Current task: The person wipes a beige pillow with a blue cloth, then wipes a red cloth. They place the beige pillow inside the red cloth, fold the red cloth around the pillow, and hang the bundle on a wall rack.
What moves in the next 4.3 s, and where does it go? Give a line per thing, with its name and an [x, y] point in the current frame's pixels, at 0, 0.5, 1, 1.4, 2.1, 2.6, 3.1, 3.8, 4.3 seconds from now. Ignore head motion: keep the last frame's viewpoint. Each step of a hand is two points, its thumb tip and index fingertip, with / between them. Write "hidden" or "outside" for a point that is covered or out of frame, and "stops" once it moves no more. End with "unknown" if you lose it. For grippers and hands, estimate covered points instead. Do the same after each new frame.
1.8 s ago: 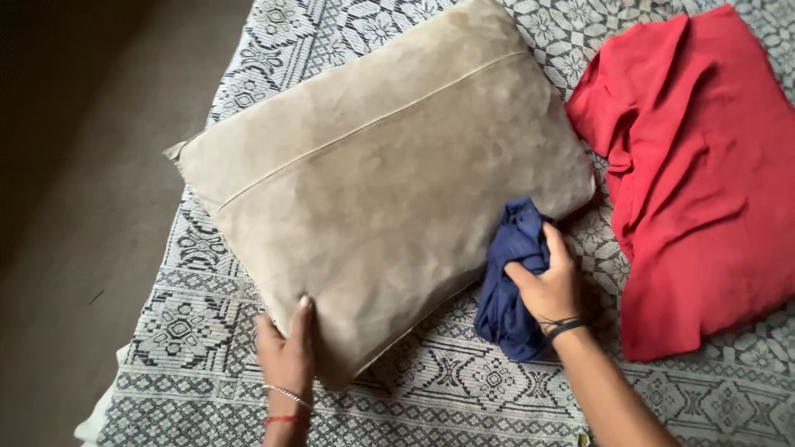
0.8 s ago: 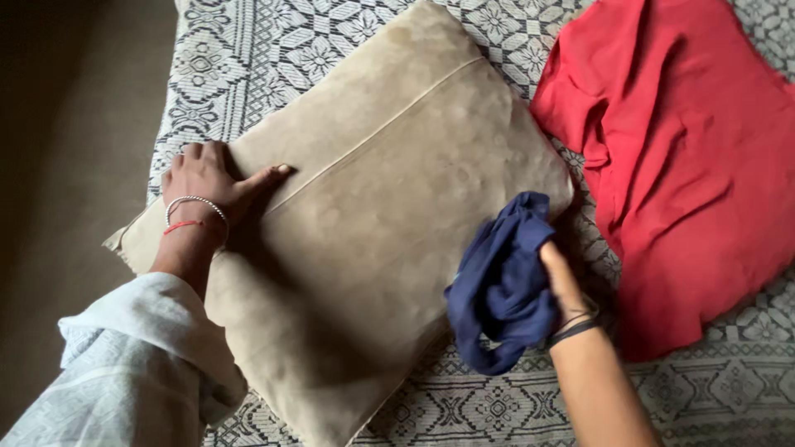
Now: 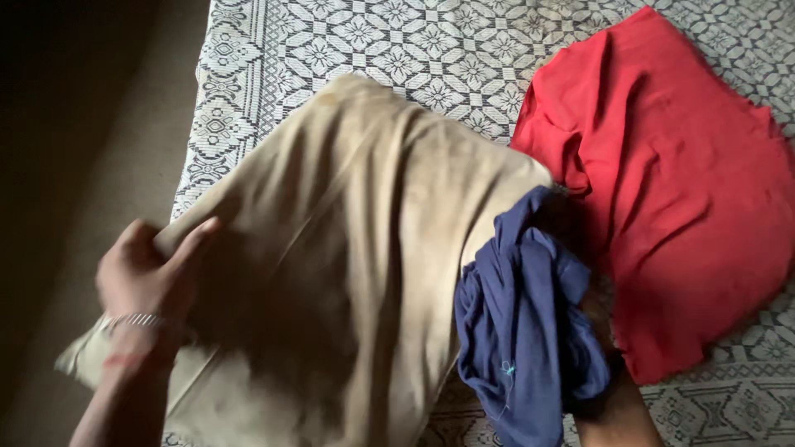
blue cloth: [522, 323] [452, 293] [379, 283] [414, 316] [671, 325] [700, 309] [778, 292] outside [631, 318]
red pillowcase: [658, 186] [658, 186] [658, 186] [658, 186] [658, 186] [623, 170] [701, 137] [619, 246] [616, 248]
left hand: [209, 227]/[169, 257] [201, 294]/[147, 282] [310, 275]/[255, 232] [315, 263]/[267, 233] [546, 257]/[498, 236] [598, 262]/[549, 272] [686, 219]/[659, 229] [499, 316]/[485, 322] [583, 369]/[540, 296]
right hand: [525, 258]/[511, 240] [459, 240]/[458, 211] [366, 296]/[379, 223] [398, 297]/[435, 231] [696, 289]/[696, 269] [729, 263]/[704, 267] outside/[768, 226] outside/[774, 271] [621, 355]/[601, 330]

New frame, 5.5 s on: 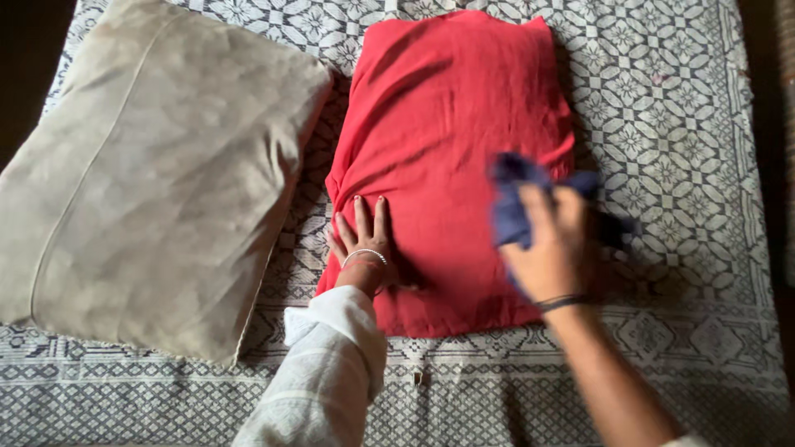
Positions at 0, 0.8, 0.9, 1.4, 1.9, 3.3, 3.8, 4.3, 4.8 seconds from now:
blue cloth: [534, 205] [579, 192] [598, 220] [535, 227] [634, 274] [646, 269] stops
red pillowcase: [453, 174] [453, 174] [453, 174] [453, 174] [453, 174] [453, 183] [457, 184] [461, 196] [468, 192]
left hand: [417, 291]/[380, 199] [416, 293]/[380, 194] [417, 294]/[381, 193] [418, 288]/[365, 202] [419, 285]/[345, 236] [400, 231]/[405, 219] [418, 270]/[414, 265] [442, 245]/[428, 207] [421, 197]/[424, 187]
right hand: [508, 234]/[522, 192] [561, 192]/[582, 145] [578, 207]/[601, 162] [520, 253]/[531, 204] [616, 278]/[663, 236] [535, 254]/[549, 242] [484, 220]/[457, 203] [483, 252]/[482, 244] [483, 270]/[485, 266]

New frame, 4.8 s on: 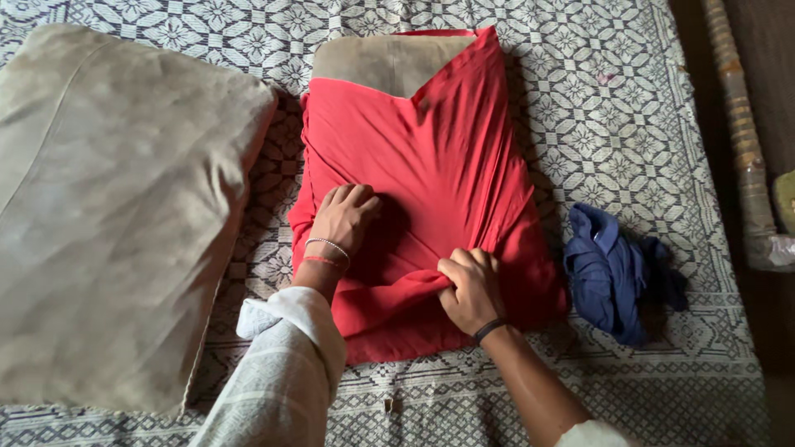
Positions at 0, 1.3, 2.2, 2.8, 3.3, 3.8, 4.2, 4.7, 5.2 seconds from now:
red pillowcase: [422, 205] [437, 206] [452, 177] [449, 201] [424, 243] [412, 280] [503, 267] [478, 267] [431, 327]
khaki-beige pillow: [391, 62] [391, 62] [379, 47] [397, 21] outside [499, 80] [507, 102] [435, 139] [405, 249]
left hand: [375, 214]/[377, 202] [358, 236]/[354, 237] [361, 139]/[324, 145] [380, 142]/[362, 129] [410, 176]/[397, 166] [360, 138]/[353, 125] [472, 150]/[408, 122] [388, 193]/[361, 154] [368, 271]/[352, 204]
right hand: [443, 284]/[446, 280] [370, 213]/[355, 166] [362, 238]/[363, 200] [392, 191]/[390, 182] [383, 55]/outside [456, 163]/[500, 99] [408, 248]/[428, 199] [351, 327]/[359, 253] [400, 121]/[518, 99]

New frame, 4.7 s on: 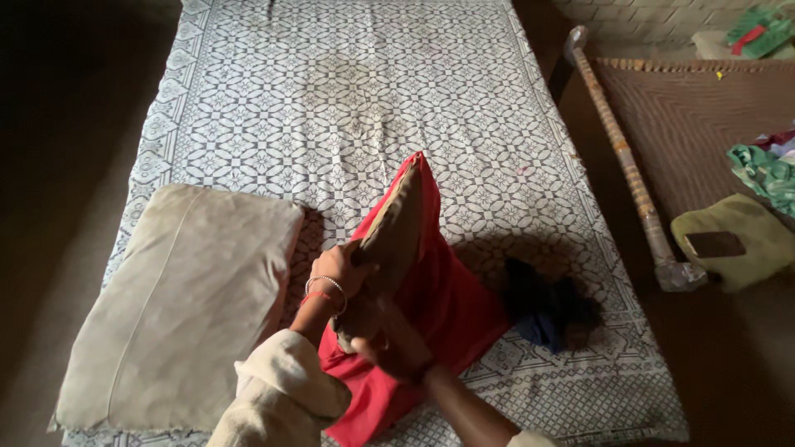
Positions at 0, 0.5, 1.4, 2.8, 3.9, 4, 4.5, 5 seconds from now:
red pillowcase: [429, 304] [407, 343] [414, 349] [400, 343] [386, 337] [382, 344] [370, 353] [374, 341]
khaki-beige pillow: [383, 255] [379, 287] [397, 279] [310, 322] [275, 325] [273, 325] [244, 314] [246, 309]
left hand: [377, 269]/[360, 248] [368, 312]/[357, 277] [400, 278]/[388, 251] [339, 283]/[305, 225] [217, 296]/[198, 278] [211, 298]/[193, 279] [315, 313]/[313, 256] [313, 287]/[299, 263]
right hand: [362, 343]/[363, 303] [378, 232]/[443, 209] [394, 247]/[437, 218] [344, 240]/[351, 234] [402, 231]/[413, 224] [366, 260]/[378, 240] [328, 284]/[334, 273] [367, 268]/[379, 254]

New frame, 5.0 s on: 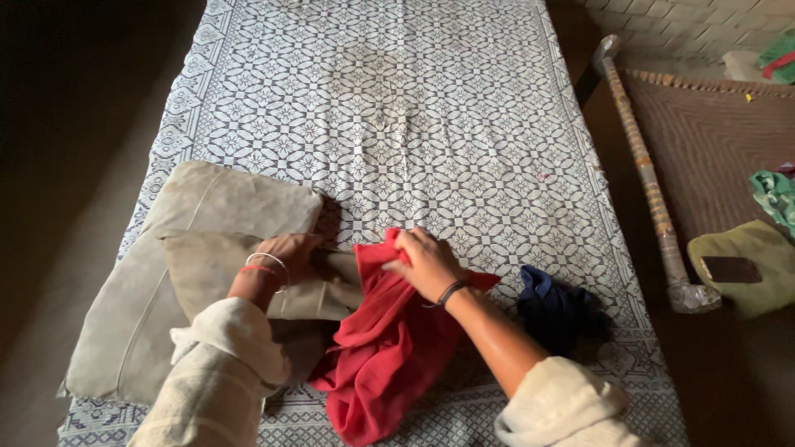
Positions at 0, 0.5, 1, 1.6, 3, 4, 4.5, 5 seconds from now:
red pillowcase: [391, 335] [393, 314] [377, 320] [366, 341] [378, 337] [427, 312] [482, 267] [466, 258]
khaki-beige pillow: [267, 292] [257, 310] [243, 327] [221, 320] [231, 319] [263, 300] [323, 269] [323, 264]
left hand: [332, 275]/[320, 250] [273, 285]/[252, 263] [264, 309]/[240, 287] [337, 308]/[312, 252] [363, 283]/[335, 257] [138, 181]/[134, 215] [213, 208]/[220, 224] [229, 198]/[231, 220]
right hand: [389, 261]/[402, 248] [443, 255]/[445, 240] [374, 280]/[380, 252] [360, 301]/[360, 268] [372, 263]/[375, 258] [341, 192]/[350, 171] [348, 214]/[361, 192] [361, 247]/[367, 211]

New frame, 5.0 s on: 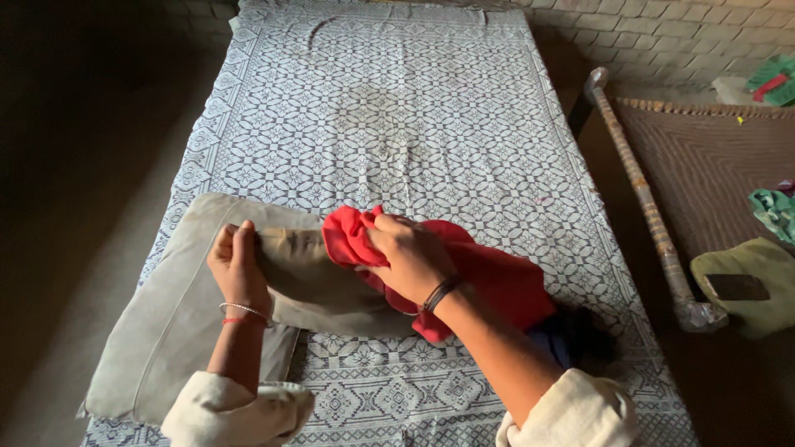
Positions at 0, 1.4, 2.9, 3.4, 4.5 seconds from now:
red pillowcase: [460, 273] [490, 270] [520, 215] [444, 265] [427, 237]
khaki-beige pillow: [329, 283] [362, 274] [379, 281] [364, 281] [365, 290]
left hand: [246, 222]/[247, 242] [282, 211]/[277, 228] [334, 290]/[326, 298] [352, 260]/[341, 277] [358, 293]/[354, 273]
right hand: [363, 264]/[369, 231] [526, 235]/[539, 215] [558, 177]/[558, 166] [385, 310]/[389, 261] [407, 268]/[428, 238]

